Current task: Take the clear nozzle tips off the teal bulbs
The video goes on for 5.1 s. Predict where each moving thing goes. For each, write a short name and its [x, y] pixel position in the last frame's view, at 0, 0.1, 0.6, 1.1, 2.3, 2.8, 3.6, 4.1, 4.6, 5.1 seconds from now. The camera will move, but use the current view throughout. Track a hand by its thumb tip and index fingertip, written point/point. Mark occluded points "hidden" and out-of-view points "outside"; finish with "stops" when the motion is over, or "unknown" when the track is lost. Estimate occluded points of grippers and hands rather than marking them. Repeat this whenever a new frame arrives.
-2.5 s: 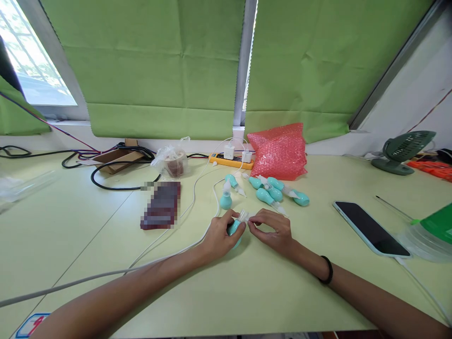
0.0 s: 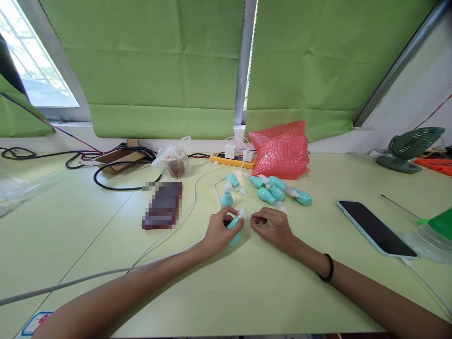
teal bulb: [234, 231] [233, 229] [238, 226] [244, 236] [232, 215] [234, 214] stops
teal bulb: [227, 201] [227, 201] [227, 201] [227, 201] [227, 201] [227, 201] [237, 192] [256, 199] stops
clear nozzle collar: [242, 214] [242, 214] [251, 218] [260, 231] [259, 215] [251, 214] [246, 215] stops
clear nozzle tip: [229, 184] [229, 184] [229, 184] [229, 184] [229, 184] [229, 184] [244, 181] hidden hidden hidden
clear nozzle collar: [228, 190] [228, 190] [228, 190] [228, 190] [228, 190] [228, 190] [241, 185] hidden hidden hidden
left hand: [243, 220]/[240, 218] [244, 220]/[240, 216] [249, 227]/[248, 218] [254, 239]/[248, 232] [240, 214]/[241, 205] [235, 211]/[238, 209] [233, 195]/[235, 189] [236, 184]/[236, 183] [307, 272]/[317, 270] [249, 254]/[249, 257]
right hand: [254, 218]/[252, 222] [253, 218]/[251, 221] [258, 217]/[250, 212] [251, 229]/[256, 231] [250, 218]/[260, 218] [249, 221]/[250, 209] [251, 219]/[248, 218] [251, 221]/[248, 221] [266, 208]/[263, 215] [273, 204]/[278, 198]

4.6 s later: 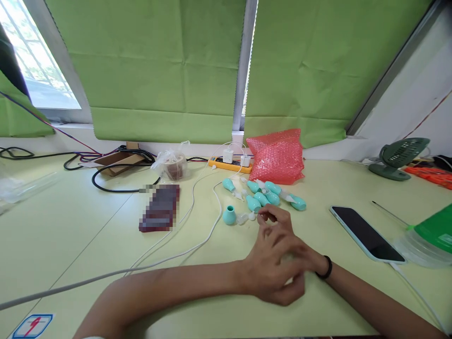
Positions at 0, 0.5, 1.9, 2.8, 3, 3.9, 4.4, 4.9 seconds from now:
teal bulb: [261, 199] [262, 200] [243, 256] [236, 254] [236, 254] stops
clear nozzle tip: hidden hidden [266, 229] hidden hidden [256, 230] stops
clear nozzle collar: hidden hidden [258, 253] [243, 233] [242, 232] [242, 230] stops
left hand: [298, 275]/[308, 273] [244, 258]/[244, 261] [261, 256]/[257, 257] [246, 227]/[250, 239] [244, 225]/[247, 238] [246, 229]/[249, 240] [245, 228]/[249, 239] [243, 226]/[247, 238]
right hand: [261, 213]/[258, 219] [269, 209]/[273, 203] [261, 210]/[269, 235] [250, 237]/[247, 235] [251, 238]/[247, 236] [254, 240]/[249, 240] [251, 237]/[250, 239] [251, 238]/[248, 237]

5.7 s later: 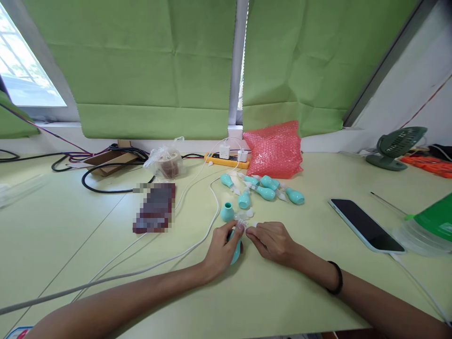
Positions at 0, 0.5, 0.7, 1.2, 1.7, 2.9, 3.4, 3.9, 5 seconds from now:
teal bulb: [235, 249] [235, 248] [235, 249] [234, 251] [231, 247] [260, 277] [238, 234] [236, 229] [237, 225]
teal bulb: [244, 201] [244, 201] [244, 201] [244, 201] [244, 201] [244, 201] [244, 201] [244, 201] [240, 262]
clear nozzle collar: [241, 225] [240, 224] [239, 225] [240, 226] [235, 223] [274, 241] [258, 215] stops
left hand: [244, 225]/[246, 240] [241, 223]/[245, 235] [242, 223]/[246, 235] [243, 223]/[248, 234] [237, 232]/[243, 233] [267, 278]/[268, 271] [242, 232]/[249, 225] [239, 232]/[245, 220] [253, 264]/[256, 258]
right hand: [251, 234]/[249, 236] [251, 232]/[249, 232] [249, 235]/[244, 234] [251, 233]/[247, 234] [256, 219]/[254, 220] [262, 220]/[269, 242] [256, 209]/[261, 213] [259, 200]/[242, 195] [269, 285]/[269, 260]

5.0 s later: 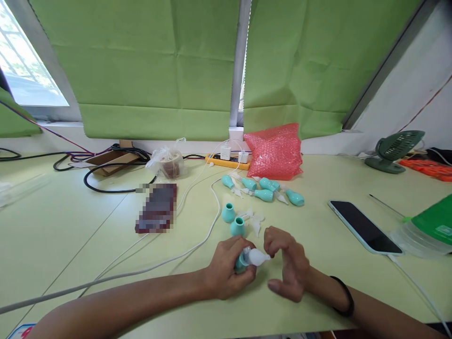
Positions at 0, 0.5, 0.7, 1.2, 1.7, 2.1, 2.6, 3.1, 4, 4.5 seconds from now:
teal bulb: [242, 261] [249, 272] [247, 266] [242, 247] [247, 255] [243, 251] [257, 272] [257, 262] [251, 249] [251, 244]
clear nozzle tip: [261, 257] [273, 225] hidden hidden hidden hidden hidden hidden hidden hidden
clear nozzle collar: [251, 256] [264, 269] [264, 264] [252, 235] [249, 232] [254, 234] [268, 264] [280, 202] hidden hidden
left hand: [254, 263]/[258, 258] [267, 279]/[266, 256] [257, 267]/[263, 261] [254, 245]/[252, 238] [253, 248]/[247, 235] [256, 254]/[251, 239] [270, 284]/[260, 275] [264, 268]/[269, 253] [254, 261]/[265, 254] [252, 253]/[264, 248]
right hand: [270, 284]/[270, 260] [271, 207]/[276, 233] [265, 203]/[272, 213] [264, 234]/[263, 225] [259, 240]/[257, 232] [255, 246]/[255, 228] [256, 247]/[275, 260] [268, 201]/[272, 203] [260, 220]/[256, 216] [257, 217]/[254, 220]

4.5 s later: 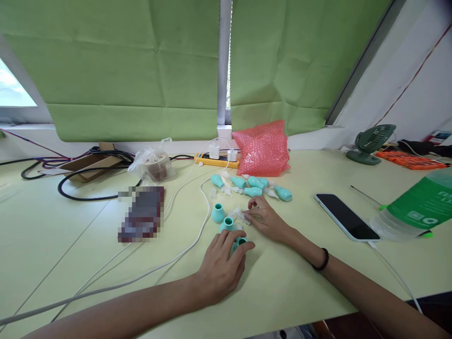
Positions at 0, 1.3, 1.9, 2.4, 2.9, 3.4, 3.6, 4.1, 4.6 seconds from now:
left hand: [241, 254]/[253, 248] [242, 260]/[253, 250] [244, 262]/[252, 250] [244, 264]/[253, 251] [245, 267]/[253, 253] [245, 268]/[253, 252] [245, 268]/[253, 252] [246, 268]/[254, 253] [240, 261]/[254, 259]
right hand: [247, 216]/[243, 219] [238, 220]/[229, 210] [237, 220]/[233, 213] [236, 215]/[234, 211] [236, 213]/[233, 210] [235, 216]/[231, 212] [235, 215]/[232, 211] [239, 212]/[237, 209] [245, 210]/[241, 209]

